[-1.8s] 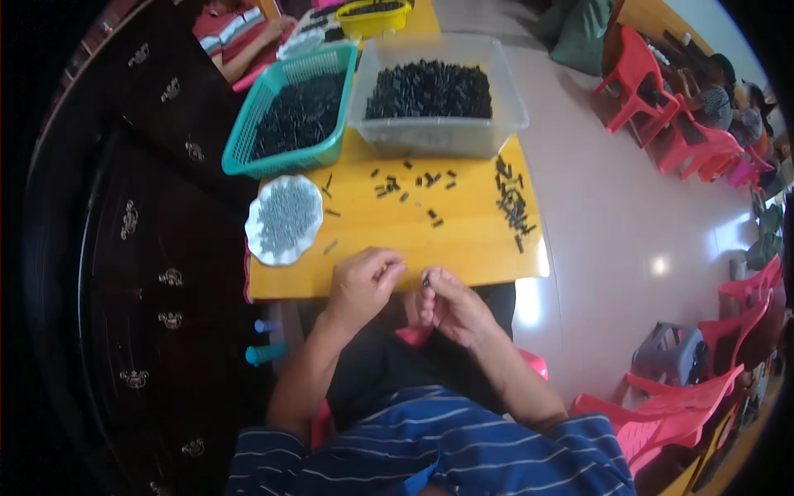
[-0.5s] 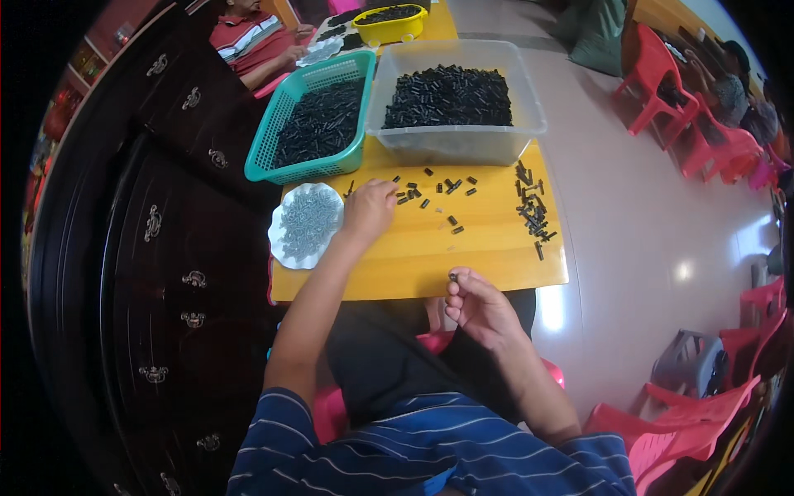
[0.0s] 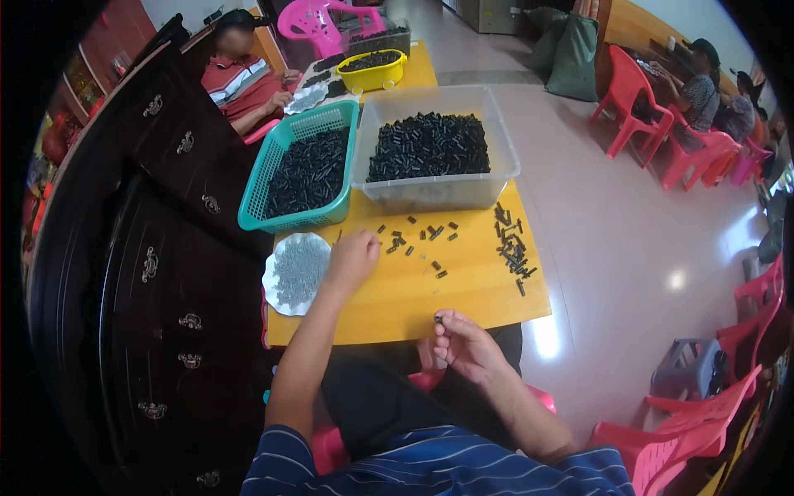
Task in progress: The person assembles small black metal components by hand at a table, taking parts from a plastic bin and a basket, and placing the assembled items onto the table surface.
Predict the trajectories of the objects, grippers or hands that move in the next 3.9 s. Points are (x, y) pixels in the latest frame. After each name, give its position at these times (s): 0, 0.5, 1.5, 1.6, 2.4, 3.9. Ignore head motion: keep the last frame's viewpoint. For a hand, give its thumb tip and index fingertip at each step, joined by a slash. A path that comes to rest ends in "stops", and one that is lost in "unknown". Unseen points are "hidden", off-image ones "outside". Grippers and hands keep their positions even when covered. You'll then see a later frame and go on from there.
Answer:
small black pin component: (439, 320) (428, 325) (419, 337) stops
left hand: (373, 241)/(372, 239) (399, 315)/(399, 312) (409, 336)/(410, 332) (410, 337)/(410, 333) (404, 337)/(406, 332) (417, 339)/(417, 317)
right hand: (448, 313)/(439, 314) (439, 318)/(432, 319) (430, 328)/(427, 332) (430, 329)/(427, 333) (429, 328)/(427, 332) (427, 330)/(419, 334)

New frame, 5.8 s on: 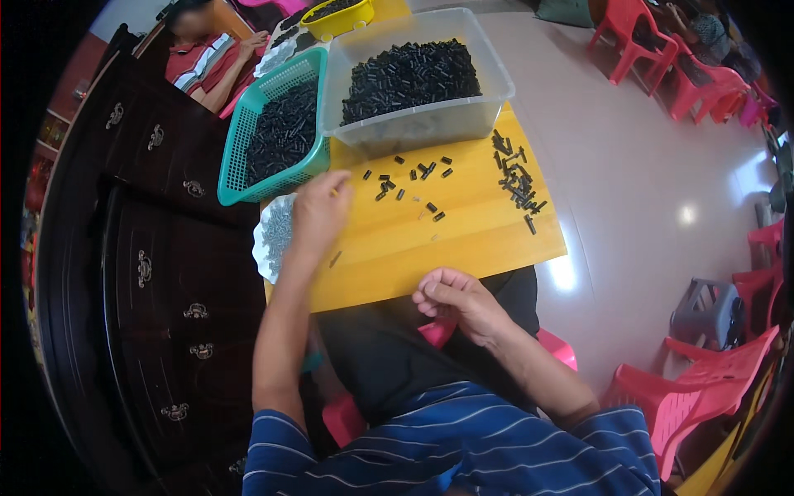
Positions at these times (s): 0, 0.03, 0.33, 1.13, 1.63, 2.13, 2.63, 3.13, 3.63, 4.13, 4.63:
small bunch of black metal sleeves: (399, 179) (399, 179) (399, 179) (402, 172) (401, 166) (395, 189) (389, 212) hidden hidden hidden (456, 169)
left hand: (335, 178)/(333, 165) (350, 189)/(348, 174) (390, 205)/(370, 174) (424, 170)/(413, 151) (422, 162)/(417, 157) (415, 164)/(415, 160) (387, 213)/(391, 203) (408, 263)/(407, 250) (430, 311)/(432, 293) (433, 312)/(436, 300) (409, 284)/(408, 275)
right hand: (428, 281)/(422, 286) (428, 282)/(422, 287) (427, 281)/(421, 287) (427, 284)/(422, 288) (428, 284)/(422, 286) (428, 283)/(423, 287) (408, 317)/(396, 324) (420, 276)/(395, 286) (427, 275)/(409, 280) (419, 279)/(403, 284) (436, 133)/(438, 150)

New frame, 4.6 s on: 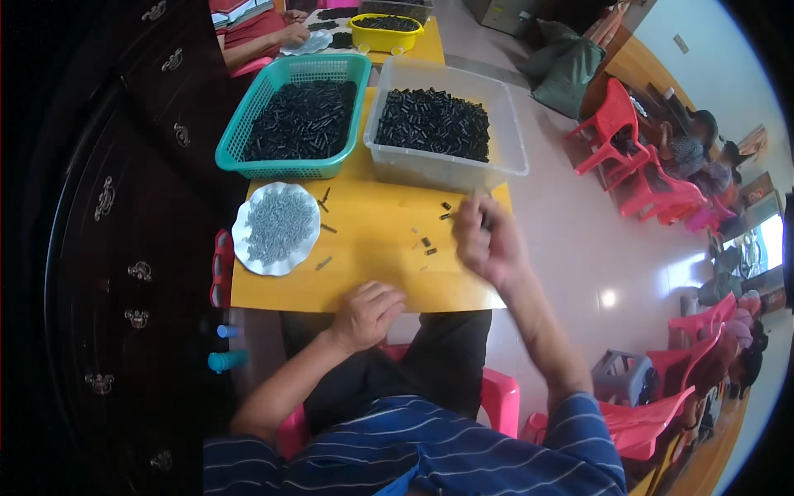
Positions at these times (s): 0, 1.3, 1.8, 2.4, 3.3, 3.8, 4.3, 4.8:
large handful of black metal sleeves: hidden hidden hidden (439, 160) (397, 206) (385, 227) (385, 237) (390, 237)
left hand: (399, 303)/(400, 295) (400, 291)/(400, 274) (402, 164)/(397, 154) (401, 185)/(397, 143) (402, 261)/(362, 206) (396, 250)/(364, 204) (395, 251)/(368, 205) (397, 246)/(370, 199)
right hand: (475, 187)/(476, 201) (418, 147)/(433, 162) (402, 166)/(404, 184) (416, 154)/(419, 161) (383, 178)/(384, 191) (383, 195)/(384, 200) (388, 209)/(385, 209) (407, 214)/(400, 204)

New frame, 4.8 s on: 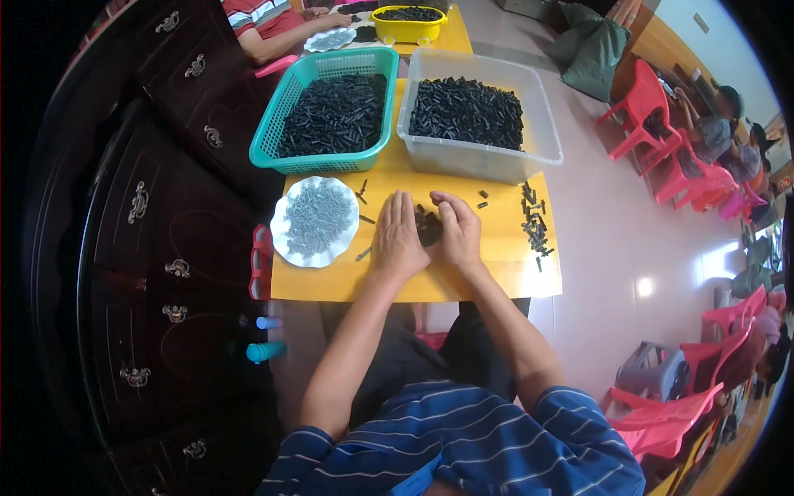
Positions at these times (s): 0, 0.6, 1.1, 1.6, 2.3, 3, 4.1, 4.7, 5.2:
thin black metal pin: hidden hidden hidden hidden hidden (440, 274) (359, 269) (352, 266) hidden
left hand: (435, 235)/(406, 190) (428, 260)/(402, 210) (426, 251)/(431, 222) (387, 269)/(388, 247) (406, 267)/(406, 248) (447, 302)/(450, 281) (355, 280)/(358, 272) (355, 271)/(350, 274) (365, 260)/(363, 245)
right hand: (443, 203)/(436, 193) (453, 277)/(446, 269) (445, 290)/(440, 284) (432, 312)/(427, 306) (422, 360)/(419, 351) (429, 353)/(430, 346) (431, 360)/(433, 348) (432, 363)/(434, 348) (437, 354)/(437, 352)

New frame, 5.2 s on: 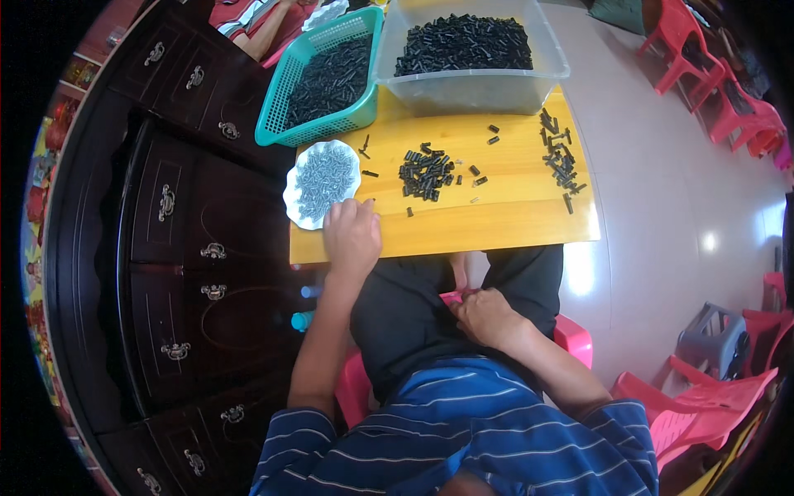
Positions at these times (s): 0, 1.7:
left hand: (376, 215)/(372, 200) (334, 196)/(339, 184)

